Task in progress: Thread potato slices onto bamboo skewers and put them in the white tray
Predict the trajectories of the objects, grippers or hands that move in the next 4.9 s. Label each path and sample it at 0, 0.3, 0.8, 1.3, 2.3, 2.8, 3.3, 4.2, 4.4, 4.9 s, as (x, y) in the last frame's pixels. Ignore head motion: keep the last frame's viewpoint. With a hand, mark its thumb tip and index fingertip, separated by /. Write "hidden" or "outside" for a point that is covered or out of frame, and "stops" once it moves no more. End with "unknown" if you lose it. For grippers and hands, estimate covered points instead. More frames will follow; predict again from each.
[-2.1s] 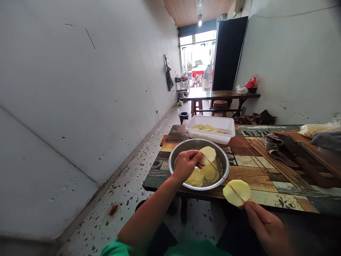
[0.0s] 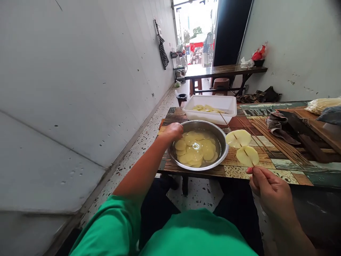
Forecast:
bamboo skewer with potato slices: (242, 148) (238, 148) (238, 149) (236, 147) (236, 150) (237, 150) (234, 152) (222, 157) (218, 161) (218, 160)
round potato slice: (238, 139) (233, 141) (232, 141) (231, 140) (232, 143) (232, 143) (228, 144) (216, 150) (212, 154) (212, 152)
round potato slice: hidden hidden hidden hidden (194, 134) (193, 140) (194, 133) (195, 132) (192, 126) (191, 127)
left hand: (183, 140)/(183, 138) (188, 155)/(193, 146) (195, 133)/(189, 137) (192, 165)/(190, 149) (192, 142)/(197, 129) (193, 136)/(191, 135) (190, 129)/(191, 130) (191, 130)/(190, 131) (189, 126)/(185, 127) (188, 128)/(184, 129)
right hand: (252, 168)/(247, 172) (248, 169)/(244, 173) (248, 168)/(244, 173) (247, 167)/(243, 172) (248, 169)/(243, 173) (248, 169)/(244, 174) (245, 170)/(242, 176) (235, 175)/(232, 182) (231, 179)/(228, 184) (229, 177)/(226, 182)

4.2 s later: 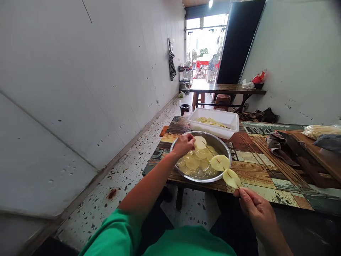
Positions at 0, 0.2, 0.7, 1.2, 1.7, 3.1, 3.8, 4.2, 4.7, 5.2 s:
bamboo skewer with potato slices: (226, 171) (222, 174) (222, 173) (223, 173) (223, 170) (222, 171) (225, 167) (225, 163) (223, 175) (232, 172)
round potato slice: (220, 163) (216, 166) (216, 164) (217, 165) (217, 162) (216, 163) (221, 160) (220, 157) (217, 170) (221, 175)
round potato slice: (200, 143) (197, 136) (197, 138) (199, 137) (199, 136) (202, 136) (203, 134) (203, 128) (210, 136) (210, 141)
left hand: (196, 141)/(195, 141) (195, 136)/(191, 137) (194, 138)/(190, 139) (196, 139)/(192, 138) (198, 138)/(194, 137) (199, 137)/(195, 136) (203, 133)/(197, 134) (202, 129)/(196, 128) (208, 134)/(202, 134) (208, 139)/(203, 141)
right hand: (238, 190)/(235, 197) (234, 194)/(230, 199) (233, 192)/(229, 197) (235, 191)/(231, 197) (236, 186)/(232, 196) (238, 192)/(235, 200) (241, 189)/(236, 180) (232, 162)/(234, 149) (214, 156)/(208, 152) (219, 157)/(215, 162)

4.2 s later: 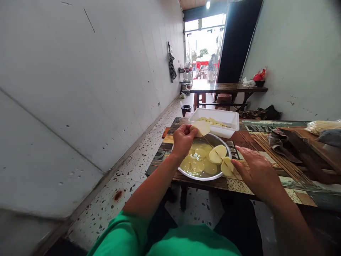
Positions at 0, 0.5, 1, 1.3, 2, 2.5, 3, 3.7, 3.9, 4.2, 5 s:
bamboo skewer with potato slices: (223, 160) (222, 172) (231, 169) (225, 180) (227, 180) (226, 181) (226, 182) (220, 173) (223, 170) (224, 168) (217, 167)
round potato slice: (218, 154) (216, 167) (220, 172) (222, 175) (224, 179) (222, 178) (223, 177) (215, 164) (219, 163) (220, 161) (214, 162)
round potato slice: (201, 128) (207, 135) (208, 140) (209, 141) (209, 145) (211, 146) (213, 147) (204, 140) (205, 143) (206, 142) (202, 144)
left hand: (200, 129)/(194, 128) (206, 133)/(200, 134) (206, 138)/(201, 140) (207, 141)/(201, 141) (207, 141)/(204, 143) (210, 144)/(207, 146) (210, 147)/(211, 151) (204, 139)/(201, 140) (205, 142)/(203, 144) (208, 143)/(205, 145) (202, 143)/(202, 146)
right hand: (230, 159)/(232, 147) (212, 154)/(207, 150) (218, 155)/(214, 160) (214, 157)/(209, 159) (214, 160)/(210, 162) (214, 158)/(210, 164) (214, 158)/(210, 162) (235, 195)/(225, 197) (233, 193)/(230, 192) (236, 189)/(231, 192) unknown

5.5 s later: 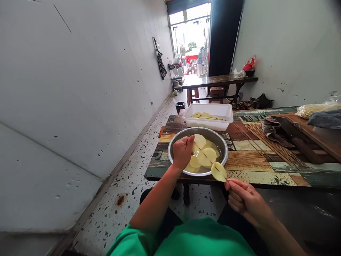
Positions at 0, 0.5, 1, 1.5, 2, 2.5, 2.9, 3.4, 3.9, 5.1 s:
bamboo skewer with potato slices: (210, 161) (215, 159) (212, 156) (212, 157) (211, 154) (209, 154) (208, 154) (207, 149) (206, 146) (216, 104)
round potato slice: (207, 157) (212, 154) (210, 152) (210, 151) (209, 147) (206, 147) (203, 145) (199, 141) (201, 140) (213, 103)
round potato slice: (198, 142) (196, 138) (193, 137) (196, 134) (194, 134) (192, 134) (191, 136) (190, 131) (190, 130) (204, 100)
left hand: (194, 136)/(190, 149) (193, 134)/(195, 141) (209, 146)/(209, 156) (209, 143)/(207, 153) (206, 140)/(206, 148) (203, 138)/(203, 145) (200, 138)/(200, 144) (216, 154)/(213, 165) (211, 147)/(209, 158) (190, 143)/(192, 145)
right hand: (228, 182)/(226, 191) (231, 179)/(227, 185) (229, 180)/(225, 177) (226, 179)/(224, 180) (228, 174)/(222, 181) (225, 172)/(223, 182) (225, 174)/(220, 174) (222, 168)/(216, 170) (223, 166)/(219, 174) (233, 110)/(230, 115)

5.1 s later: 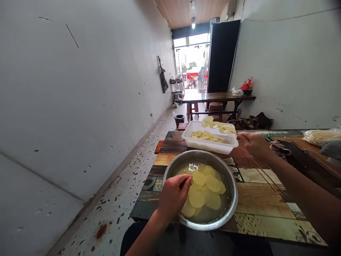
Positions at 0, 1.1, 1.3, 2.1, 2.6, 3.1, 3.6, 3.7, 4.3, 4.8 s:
bare bamboo skewer: hidden (264, 167) (266, 167) (242, 211) (234, 199) (240, 208) (235, 218) (229, 222) (223, 216) (224, 213)
large potato slice: hidden hidden hidden hidden hidden hidden (203, 172) (200, 171) (194, 169) (199, 166)
left hand: (191, 178)/(194, 179) (200, 212)/(201, 203) (201, 216)/(200, 211) (195, 196)/(193, 196) (194, 182)/(196, 175) (212, 200)/(214, 199) (202, 173)/(197, 170) (200, 174)/(193, 169) (198, 172)/(192, 166) (197, 170)/(196, 166)
right hand: (240, 136)/(236, 141) (267, 178)/(271, 179) (271, 172)/(274, 175) (254, 237)/(246, 225) (243, 229)/(238, 225) (246, 228)/(239, 226) (245, 239)/(233, 221) (242, 244)/(230, 228) (241, 251)/(229, 234) (240, 246)/(229, 230)

